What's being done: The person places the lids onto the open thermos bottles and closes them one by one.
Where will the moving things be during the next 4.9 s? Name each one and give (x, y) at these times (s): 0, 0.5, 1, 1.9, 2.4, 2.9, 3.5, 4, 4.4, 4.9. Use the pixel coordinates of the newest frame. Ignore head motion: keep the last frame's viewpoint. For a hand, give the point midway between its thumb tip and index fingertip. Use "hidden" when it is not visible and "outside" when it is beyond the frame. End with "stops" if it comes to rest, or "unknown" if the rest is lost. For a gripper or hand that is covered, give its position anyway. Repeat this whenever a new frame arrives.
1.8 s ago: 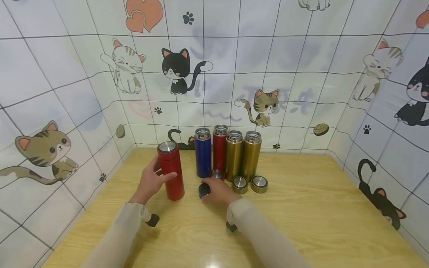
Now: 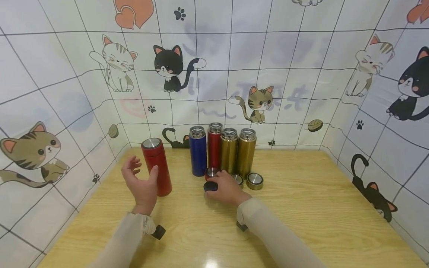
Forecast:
blue thermos lid: (210, 187) (210, 182) (209, 180) (211, 174) (211, 172) (213, 170) (215, 171) (215, 169) (215, 168) (215, 166)
left hand: (147, 162) (162, 166) (178, 168) (191, 159) (194, 154) (198, 152) (200, 149) (199, 150) (199, 152) (198, 154)
right hand: (209, 187) (208, 182) (207, 179) (209, 172) (209, 170) (213, 167) (214, 167) (215, 166) (215, 164) (214, 162)

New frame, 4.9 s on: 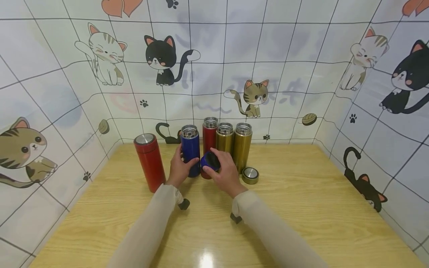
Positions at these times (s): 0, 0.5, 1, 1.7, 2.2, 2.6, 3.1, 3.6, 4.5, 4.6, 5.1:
blue thermos lid: (210, 162) (210, 160) (210, 157) (211, 155) (211, 153) (212, 150) (211, 147) (210, 144) stops
blue thermos bottle: (191, 151) (191, 154) (191, 156) (193, 160) (196, 162) (198, 163) (198, 164) (200, 166) (206, 170) stops
left hand: (193, 150) (192, 151) (193, 154) (196, 157) (199, 161) (201, 161) (201, 163) (204, 164) (210, 166) stops
right hand: (209, 158) (209, 157) (209, 155) (211, 152) (212, 151) (214, 148) (213, 144) (211, 142) (208, 137) (207, 137) (204, 140)

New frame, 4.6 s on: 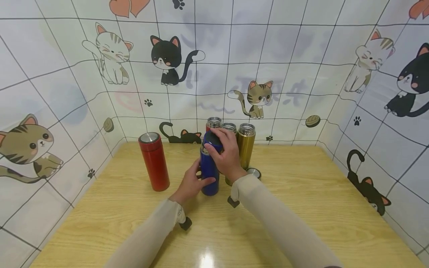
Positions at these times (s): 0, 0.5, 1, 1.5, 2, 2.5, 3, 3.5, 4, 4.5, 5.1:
left hand: (213, 166) (215, 168) (215, 166) (215, 153) stops
right hand: (211, 137) (208, 139) (208, 143) stops

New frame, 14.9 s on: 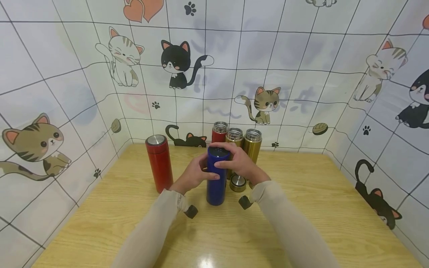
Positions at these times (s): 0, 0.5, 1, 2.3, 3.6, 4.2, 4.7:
blue thermos lid: (219, 153) (216, 152) (216, 151) (217, 154) (210, 147) (202, 142) (198, 140)
blue thermos bottle: (217, 179) (216, 179) (215, 178) (215, 180) (209, 173) (201, 167) (198, 163)
left hand: (222, 164) (222, 162) (222, 161) (222, 164) (214, 156) (204, 152) (200, 150)
right hand: (216, 154) (212, 152) (212, 151) (213, 155) (215, 149) (216, 160) (215, 167)

